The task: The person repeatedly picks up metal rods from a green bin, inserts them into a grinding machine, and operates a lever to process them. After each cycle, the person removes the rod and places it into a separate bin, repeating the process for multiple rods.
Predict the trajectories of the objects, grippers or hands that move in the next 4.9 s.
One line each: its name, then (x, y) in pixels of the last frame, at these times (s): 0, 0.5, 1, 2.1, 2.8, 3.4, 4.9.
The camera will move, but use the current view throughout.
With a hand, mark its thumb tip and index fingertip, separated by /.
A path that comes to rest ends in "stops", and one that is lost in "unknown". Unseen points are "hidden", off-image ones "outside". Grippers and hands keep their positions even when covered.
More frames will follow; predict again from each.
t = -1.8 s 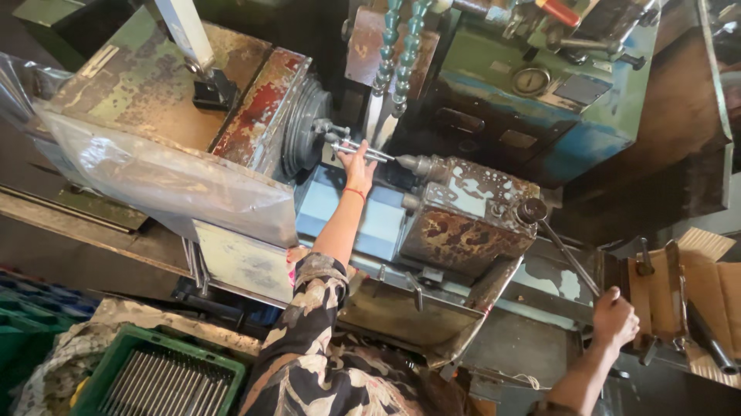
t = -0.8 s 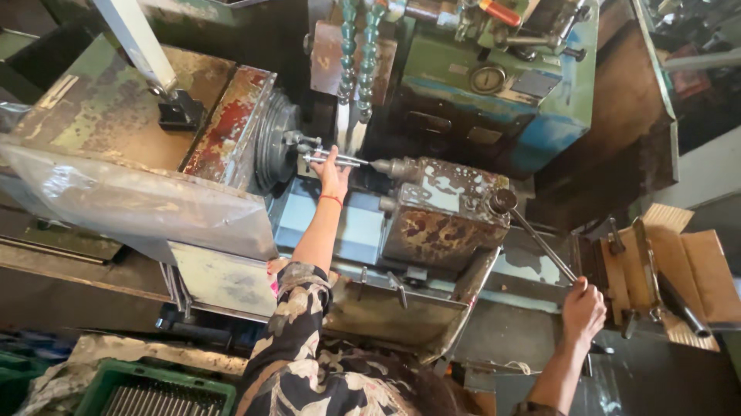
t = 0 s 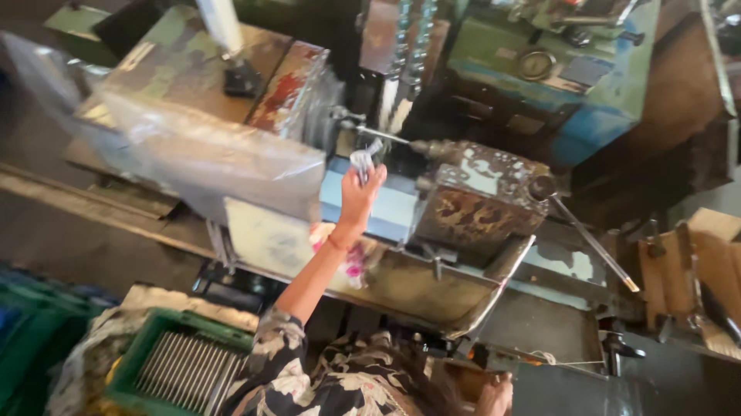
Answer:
steel rod: (364, 171) (244, 320) (187, 385) (223, 395) (238, 411) stops
small metal ring clamp: (364, 158) (250, 312) (196, 374) (217, 342) (313, 386) (276, 394) (278, 377)
left hand: (383, 169)/(372, 180) (266, 312)/(246, 315) (211, 352)/(210, 381) (240, 382)/(233, 376) outside outside/(198, 407) (295, 388)/(291, 384)
right hand: (517, 356)/(504, 352) (411, 331)/(405, 331) (242, 350)/(239, 366) (253, 349)/(252, 345) (337, 394)/(338, 387) (301, 400)/(302, 387) (314, 388)/(318, 377)

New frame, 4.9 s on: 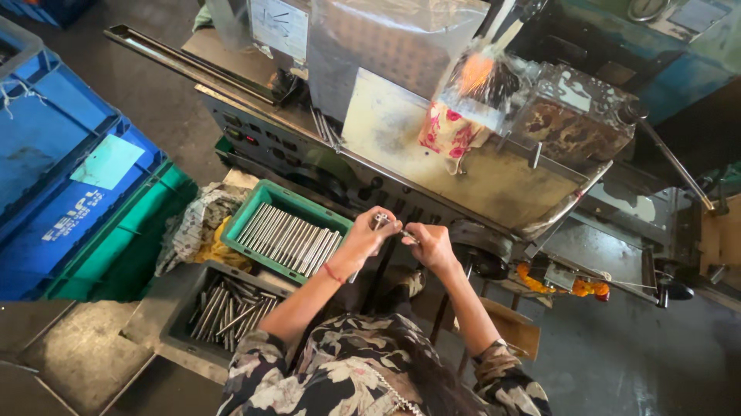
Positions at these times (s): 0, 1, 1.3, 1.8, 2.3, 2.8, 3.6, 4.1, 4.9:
long metal lever handle: (675, 163) (675, 163) (675, 163) (675, 163) (675, 163) (675, 163) (648, 176) (650, 177) (654, 175)
steel rod: (367, 248) (390, 267) (384, 269) (365, 273) (331, 210) (448, 142) (478, 92) (474, 95) (471, 94)
small metal ring clamp: (380, 220) (409, 232) (409, 241) (391, 243) (334, 206) (470, 109) (465, 58) (460, 63) (462, 55)
left hand: (397, 226)/(392, 224) (422, 240)/(417, 238) (426, 246)/(417, 246) (394, 235)/(395, 237) (347, 208)/(338, 205) (476, 116)/(474, 115) (486, 46)/(482, 53) (480, 50)/(474, 54) (478, 48)/(479, 54)
right hand: (405, 238)/(411, 228) (429, 273)/(425, 271) (421, 274)/(415, 282) (406, 262)/(428, 276) (469, 240)/(483, 256) (652, 174)/(646, 181) (684, 189)/(677, 210) (688, 191)/(681, 211) (694, 190)/(684, 213)

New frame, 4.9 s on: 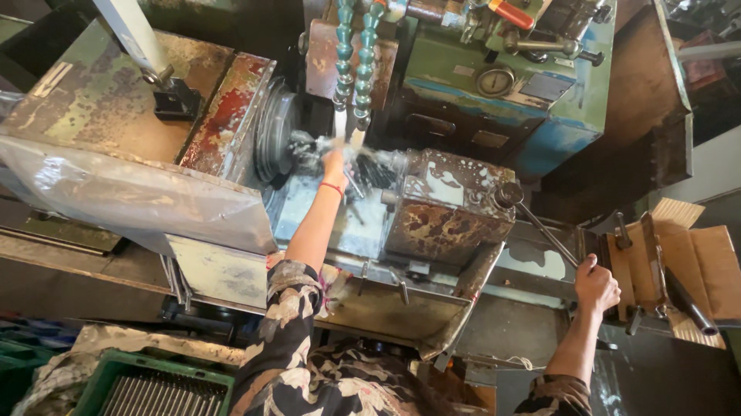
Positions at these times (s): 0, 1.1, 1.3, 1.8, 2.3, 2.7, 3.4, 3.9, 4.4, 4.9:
long metal lever handle: (551, 237) (551, 236) (552, 233) (554, 235) (555, 244) (556, 246) (564, 249) stops
steel rod: (361, 151) (365, 151) (352, 155) (337, 153) (337, 153) (336, 153) (347, 167) (273, 270) (247, 324) (253, 363)
steel rod: (352, 181) (357, 153) (360, 152) (344, 151) (344, 149) (343, 149) (347, 147) (347, 147) (347, 147) hidden
small metal ring clamp: hidden (343, 136) (326, 142) (309, 147) (310, 148) (310, 149) (322, 137) (274, 263) (247, 320) (238, 360)
flat metal snap gauge: (404, 292) (404, 292) (404, 292) (404, 292) (404, 292) (404, 292) (404, 292) (404, 292) (406, 275) (322, 374)
left hand: (344, 136)/(346, 142) (359, 131)/(346, 127) (356, 134)/(341, 128) (340, 136)/(318, 131) (341, 135)/(318, 131) (339, 132)/(316, 129) (343, 139)/(338, 147) (289, 269)/(291, 273) (262, 312)/(257, 324) (235, 340)/(232, 334)
right hand: (591, 248)/(589, 268) (597, 249)/(593, 268) (597, 245)/(593, 266) (598, 246)/(594, 266) (592, 263)/(591, 280) (583, 280)/(593, 289) (489, 365)/(481, 371) (482, 376)/(482, 386) (397, 255)/(420, 248) (350, 330)/(347, 331)

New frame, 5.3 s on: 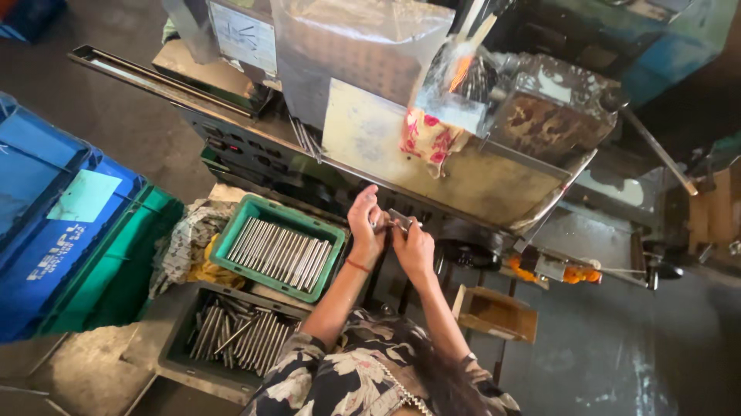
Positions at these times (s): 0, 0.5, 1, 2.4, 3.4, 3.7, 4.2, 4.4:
steel rod: (387, 222) (402, 213) (413, 225) (390, 214) (372, 241) (331, 242) (323, 233) (313, 263)
small metal ring clamp: (375, 217) (373, 210) (386, 218) (388, 209) (371, 237) (334, 237) (325, 209) (366, 188)
flat metal snap gauge: (401, 220) (436, 227) (442, 228) (542, 156) (537, 164) stops
left hand: (373, 198)/(374, 191) (369, 187)/(367, 201) (384, 195)/(380, 210) (404, 216)/(384, 213) (389, 223)/(374, 240) (345, 218)/(342, 240) (338, 224)/(340, 231) (324, 252)/(318, 246)
right hand: (397, 224)/(403, 225) (430, 227)/(435, 232) (435, 226)/(441, 231) (528, 150)/(536, 151) (400, 219)/(391, 226) (358, 229)/(357, 224) (347, 207)/(347, 202) (389, 196)/(391, 193)

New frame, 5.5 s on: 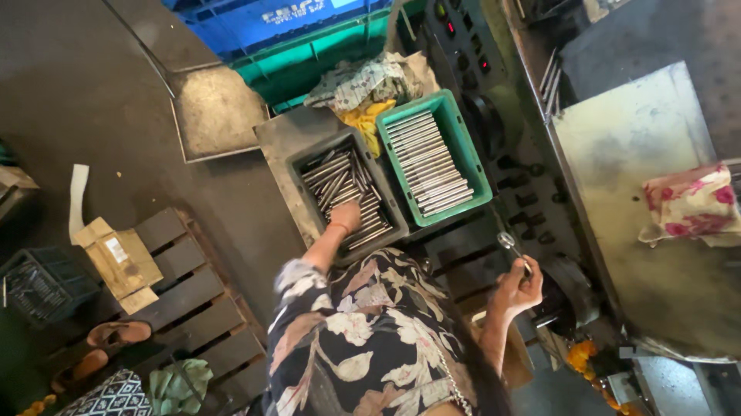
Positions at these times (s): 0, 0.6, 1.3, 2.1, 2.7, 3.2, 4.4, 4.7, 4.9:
steel rod: (346, 208) (431, 229) (557, 267) (551, 273) (567, 271) (525, 271) (724, 161) (726, 160) outside
small metal ring clamp: (506, 240) (514, 237) (586, 270) (599, 270) (584, 272) (589, 263) outside outside outside
left hand: (360, 204)/(357, 202) (437, 239)/(435, 240) (576, 280)/(594, 267) (618, 302)/(613, 292) (604, 302)/(601, 289) (604, 287)/(597, 277) outside outside outside
right hand: (519, 259)/(523, 256) (527, 258)/(532, 253) (601, 306)/(601, 299) (602, 307)/(601, 306) (582, 306)/(583, 296) (580, 307)/(565, 301) outside outside outside

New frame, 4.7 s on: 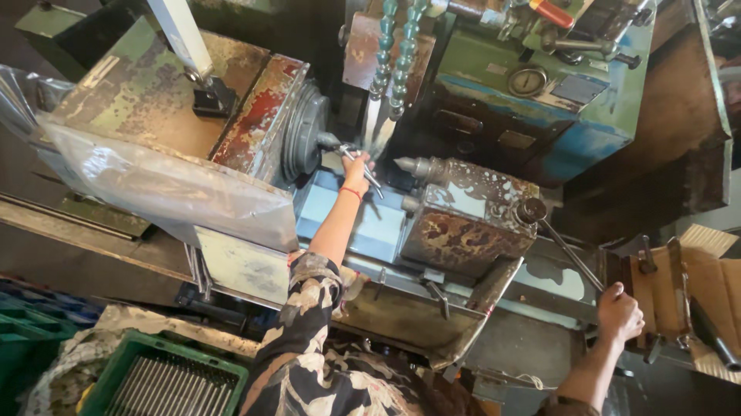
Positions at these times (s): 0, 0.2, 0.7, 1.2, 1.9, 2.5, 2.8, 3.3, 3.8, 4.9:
long metal lever handle: (573, 257) (574, 255) (571, 258) (572, 264) (579, 275) stops
steel rod: (366, 169) (361, 165) (358, 158) (360, 158) (342, 289) (297, 377) (324, 374) (352, 353) (359, 342) (346, 368)
steel rod: (368, 180) (369, 163) (369, 154) stops
small metal ring clamp: (346, 149) (339, 151) (334, 151) (334, 151) (338, 261) (302, 358) (312, 340) (336, 330) (330, 320) (323, 330)
flat metal snap gauge: (440, 299) (440, 299) (440, 299) (440, 299) (440, 299) (440, 299) (448, 282) (375, 354) (382, 372) (448, 286)
left hand: (369, 140)/(356, 139) (365, 138)/(348, 136) (363, 139)/(344, 136) (363, 136)/(345, 134) (363, 267)/(364, 265) (312, 369)/(317, 369) (305, 320)/(319, 320) (335, 307)/(332, 307) (331, 297)/(322, 312) (332, 311)/(350, 316)
right hand: (619, 276)/(615, 294) (626, 274)/(620, 288) (616, 283)/(612, 300) (616, 288)/(611, 303) (429, 330)/(435, 315) (326, 389)/(326, 376) (427, 272)/(453, 279) (373, 341)/(381, 344) (385, 357)/(387, 360) (449, 283)/(456, 279)

